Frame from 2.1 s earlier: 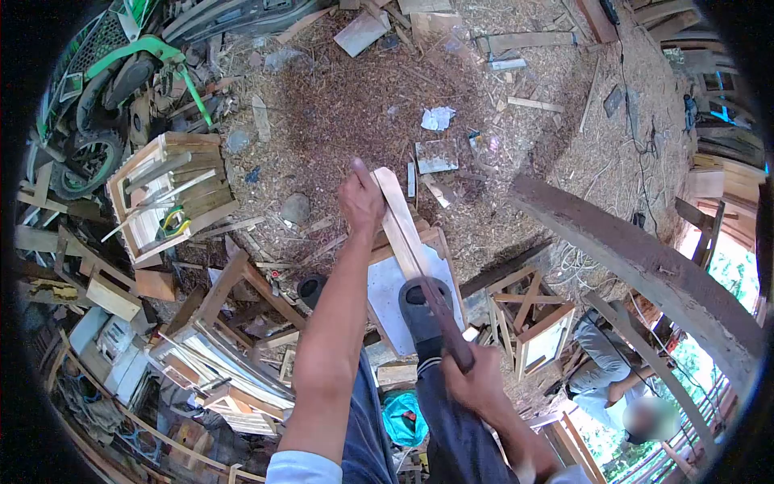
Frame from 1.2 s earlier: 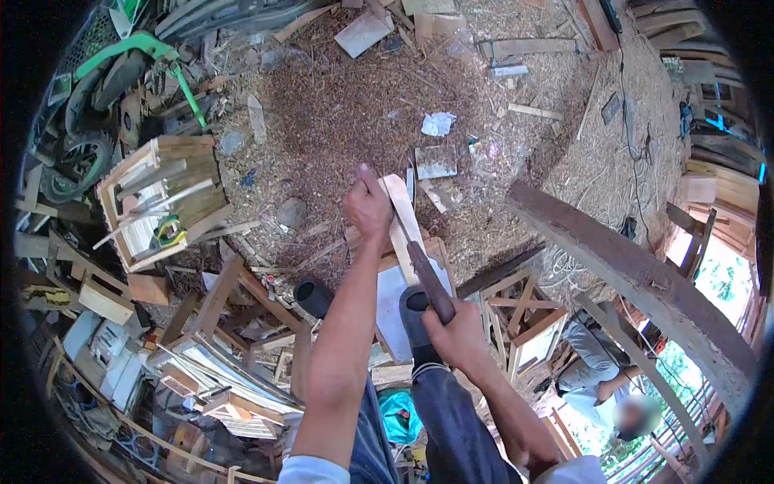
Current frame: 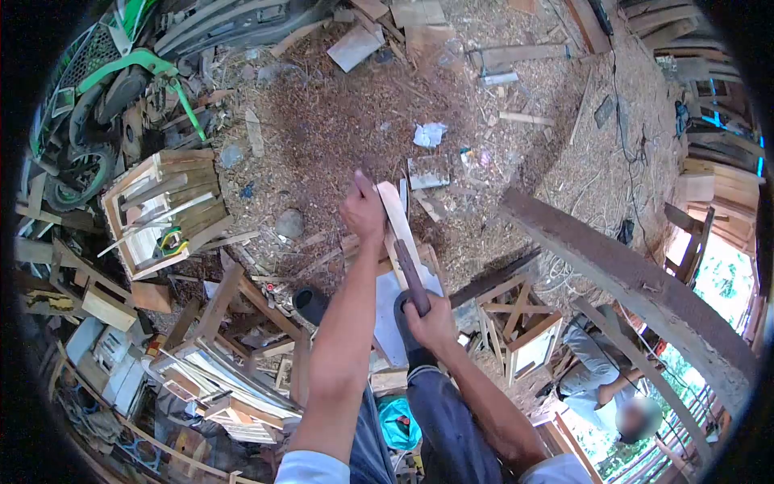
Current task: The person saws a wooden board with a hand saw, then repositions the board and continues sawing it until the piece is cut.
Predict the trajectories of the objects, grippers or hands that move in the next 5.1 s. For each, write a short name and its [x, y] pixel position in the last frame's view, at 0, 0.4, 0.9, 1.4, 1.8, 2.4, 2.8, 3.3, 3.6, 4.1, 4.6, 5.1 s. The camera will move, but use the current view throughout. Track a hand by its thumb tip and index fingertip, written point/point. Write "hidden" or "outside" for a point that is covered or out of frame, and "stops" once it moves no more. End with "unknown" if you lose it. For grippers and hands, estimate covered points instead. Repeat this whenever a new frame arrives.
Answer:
hand saw with brown handle: [400, 248] [423, 287] [412, 259] [400, 218] [405, 231] [430, 282] [421, 247] [420, 265] [427, 259] [444, 279] [436, 277] [428, 249]
left hand: [359, 173]/[366, 195] [367, 171]/[373, 195] [369, 168]/[374, 192] [366, 167]/[372, 190] [373, 164]/[377, 188] [375, 165]/[379, 189] [374, 162]/[378, 191] [379, 166]/[380, 185] [378, 164]/[376, 183] [381, 166]/[380, 185] [381, 167]/[382, 189] [379, 169]/[382, 193]
right hand: [409, 303]/[413, 305] [432, 346]/[439, 350] [415, 312]/[419, 314] [405, 257]/[410, 258] [408, 284]/[414, 287] [443, 349]/[450, 356] [432, 303]/[433, 309] [426, 317]/[438, 304] [428, 315]/[438, 307] [449, 329]/[461, 336] [445, 328]/[454, 338] [439, 288]/[444, 302]

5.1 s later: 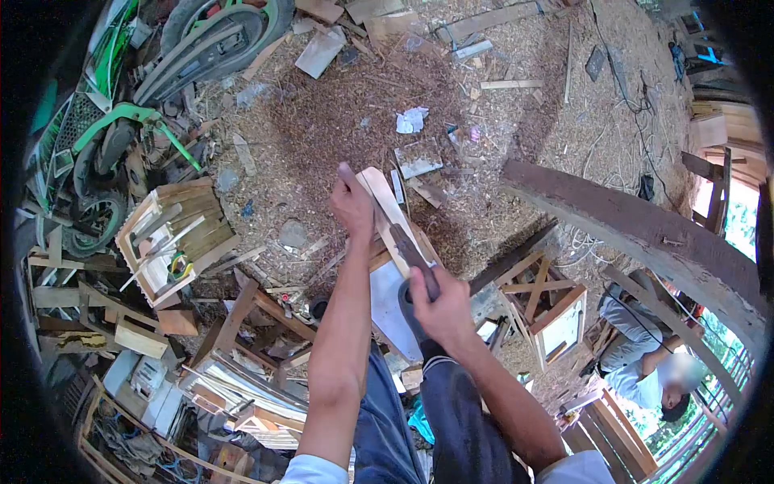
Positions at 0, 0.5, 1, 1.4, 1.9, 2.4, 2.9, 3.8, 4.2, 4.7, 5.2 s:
hand saw with brown handle: [397, 234] [398, 248] [390, 230] [406, 242] [396, 237] [403, 119] [399, 225] [421, 256] [408, 258] [413, 273] [414, 282]
pale wooden board: [389, 218] [389, 218] [389, 218] [389, 218] [389, 218] [397, 220] [390, 234] [365, 222] [364, 225] [375, 235] [373, 227]
left hand: [345, 163]/[357, 186] [340, 164]/[352, 182] [348, 158]/[361, 180] [344, 168]/[358, 189] [324, 209]/[344, 215] [374, 195]/[375, 197] [369, 208]/[363, 196] [318, 172]/[322, 173] [323, 180]/[342, 195] [347, 197]/[349, 189] [336, 182]/[332, 184]
right hand: [413, 274]/[424, 288] [406, 302]/[408, 295] [397, 275]/[405, 292] [421, 291]/[428, 288] [404, 280]/[413, 289] [410, 167]/[423, 185] [424, 282]/[427, 293] [449, 335]/[459, 345] [431, 337]/[441, 339] [428, 349]/[438, 353] [440, 368]/[450, 372]

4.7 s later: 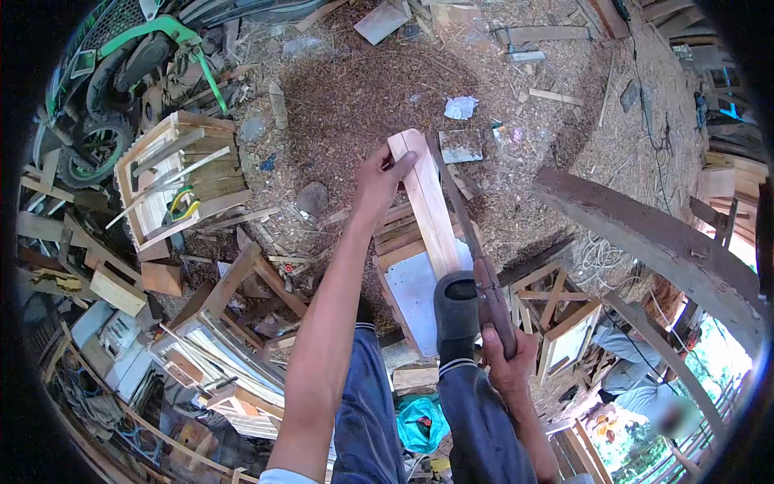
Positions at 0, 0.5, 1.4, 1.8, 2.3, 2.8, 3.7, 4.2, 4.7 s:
hand saw with brown handle: [474, 246] [474, 256] [474, 252] [474, 250] [472, 269] [467, 267] [474, 274] [491, 274] [415, 277]
pale wooden board: [429, 203] [424, 196] [422, 191] [421, 191] [421, 194] [423, 196] [421, 192] [420, 208] [377, 219]
left hand: [413, 152]/[412, 147] [398, 137]/[390, 140] [395, 122]/[400, 133] [391, 124]/[403, 136] [391, 124]/[401, 135] [396, 127]/[389, 141] [396, 123]/[394, 131] [392, 149]/[388, 146] [292, 225]/[295, 223]
right hand: [483, 332]/[487, 339] [496, 353]/[501, 360] [507, 348]/[512, 358] [508, 345]/[504, 354] [501, 355]/[507, 366] [492, 348]/[500, 365] [502, 372]/[508, 385] [506, 368]/[504, 387] [448, 363]/[453, 379]

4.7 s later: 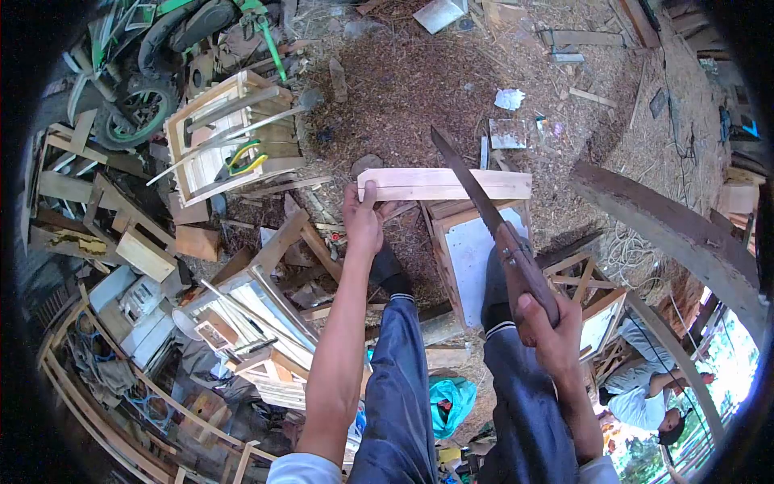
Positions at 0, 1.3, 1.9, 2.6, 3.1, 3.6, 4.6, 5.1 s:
hand saw with brown handle: [496, 224] [433, 267] [420, 256] [412, 253] [411, 255] [417, 265] [422, 254] [422, 256]
pale wooden board: [445, 184] [433, 220] [437, 216] stops
left hand: [370, 180]/[370, 180] [371, 216]/[358, 204] [404, 194]/[387, 211] [400, 191]/[388, 203] [399, 190]/[385, 205] [395, 198]/[383, 194] [399, 192]/[389, 200] [400, 207]/[393, 203]
right hand: [522, 300]/[521, 321] [432, 329]/[428, 349] [413, 309]/[414, 321] [406, 302]/[407, 319] [406, 300]/[406, 322] [414, 321]/[412, 341] [423, 314]/[424, 338] [421, 312]/[422, 332]

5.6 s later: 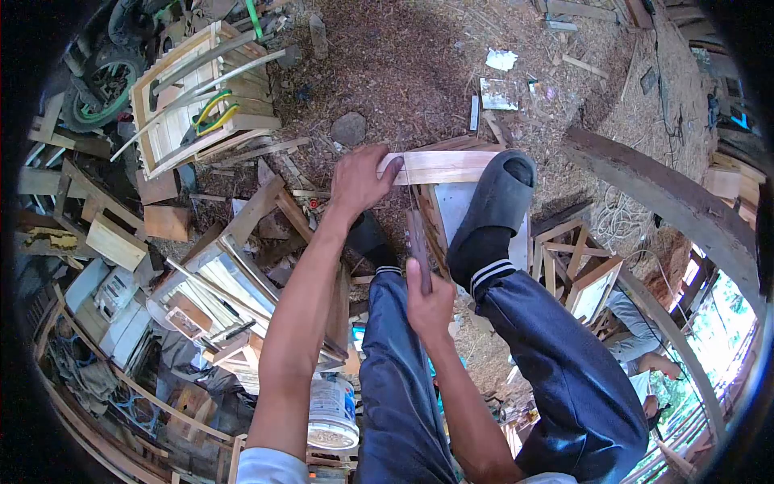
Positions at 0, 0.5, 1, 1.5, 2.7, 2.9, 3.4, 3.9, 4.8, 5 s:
hand saw with brown handle: [412, 211] [406, 198] [407, 195] [405, 202] [402, 186] [410, 254] [411, 255] [408, 220] [404, 188] [412, 259]
right hand: [411, 261]/[416, 291] [404, 249]/[408, 282] [405, 248]/[410, 284] [403, 255]/[405, 286] [395, 245]/[397, 258] [402, 317]/[408, 306] [402, 320]/[409, 304] [403, 275]/[404, 282] [397, 242]/[397, 262] [404, 319]/[405, 317]

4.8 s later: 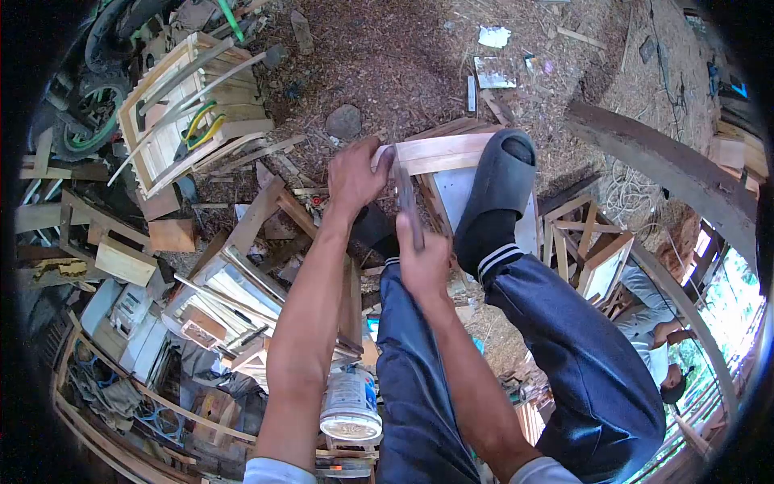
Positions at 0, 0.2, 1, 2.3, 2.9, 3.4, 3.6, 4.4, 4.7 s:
hand saw with brown handle: [403, 181] [416, 253] [416, 248] [417, 247] [403, 187] [417, 249] [402, 178] [400, 181] [398, 173]
left hand: [387, 155]/[375, 150] [390, 153]/[378, 146] [391, 156]/[379, 149] [384, 139]/[375, 151] stops
right hand: [399, 238]/[402, 257] [413, 316]/[414, 312] [412, 308]/[416, 300] [419, 313]/[420, 303] [405, 225]/[412, 253] [417, 306]/[417, 320] [403, 218]/[406, 248] [401, 239]/[405, 257] [400, 241]/[407, 267]

